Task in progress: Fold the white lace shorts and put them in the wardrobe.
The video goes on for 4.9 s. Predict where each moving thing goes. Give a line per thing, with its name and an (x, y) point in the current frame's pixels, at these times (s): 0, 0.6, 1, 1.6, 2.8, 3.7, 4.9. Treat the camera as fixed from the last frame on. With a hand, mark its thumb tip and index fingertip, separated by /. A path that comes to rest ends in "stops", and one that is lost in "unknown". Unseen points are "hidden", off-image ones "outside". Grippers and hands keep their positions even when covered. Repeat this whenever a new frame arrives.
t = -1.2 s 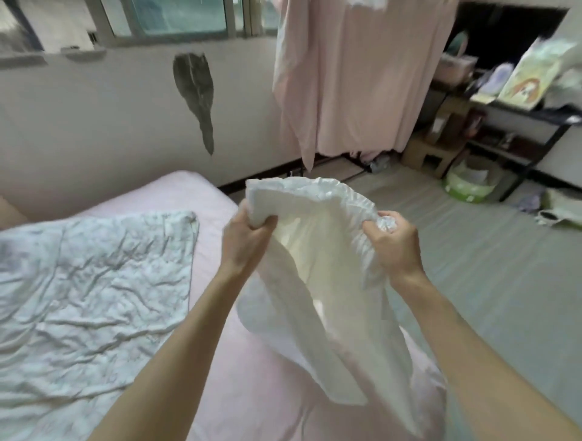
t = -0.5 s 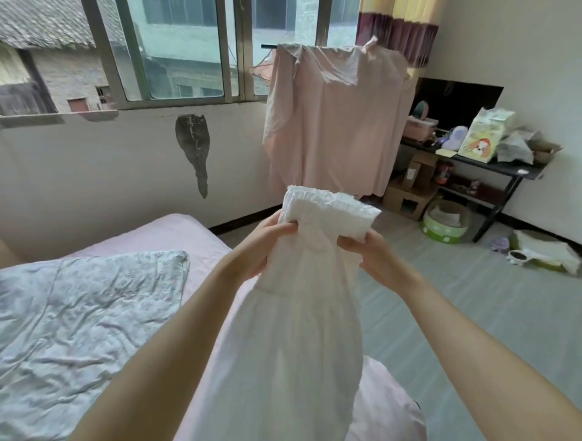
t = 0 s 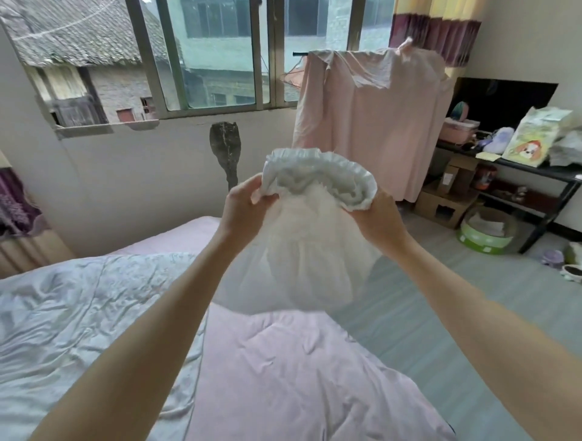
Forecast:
white lace shorts: (300, 238) (309, 414) (311, 405) (316, 412) (304, 393) (263, 406) hidden
left hand: (273, 195)/(283, 180) outside (291, 436)/(287, 421) (311, 409)/(304, 406) (295, 387)/(302, 393) (252, 418)/(242, 399) unknown
right hand: (340, 198)/(345, 182) outside outside (350, 413)/(351, 407) (326, 386)/(332, 376) (274, 420)/(292, 409) unknown

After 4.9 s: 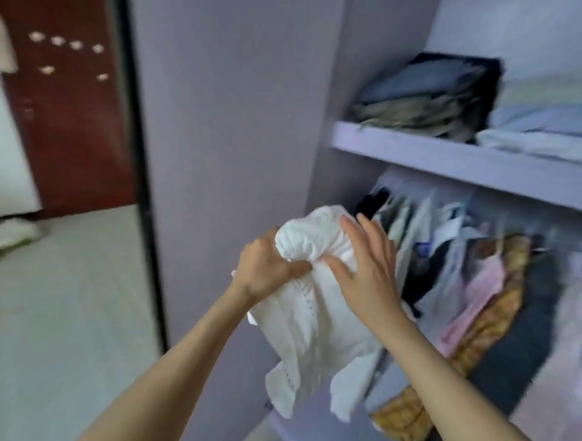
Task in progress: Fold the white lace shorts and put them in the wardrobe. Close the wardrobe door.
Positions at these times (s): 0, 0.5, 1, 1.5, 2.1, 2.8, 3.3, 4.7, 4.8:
white lace shorts: (318, 305) (545, 69) (546, 117) (568, 108) (524, 105) stops
plain light wood wardrobe door: hidden hidden hidden outside outside outside outside (458, 293) (458, 293)
wardrobe door with black handle: (232, 200) (232, 200) (232, 200) (232, 200) (232, 200) (232, 200) (232, 200) (239, 183) (284, 194)
left hand: (312, 263)/(296, 237) (509, 14)/(477, 34) (532, 92)/(488, 84) (531, 115)/(538, 89) outside unknown
right hand: (327, 253)/(341, 217) (541, 39)/outside (560, 106)/(570, 98) outside unknown

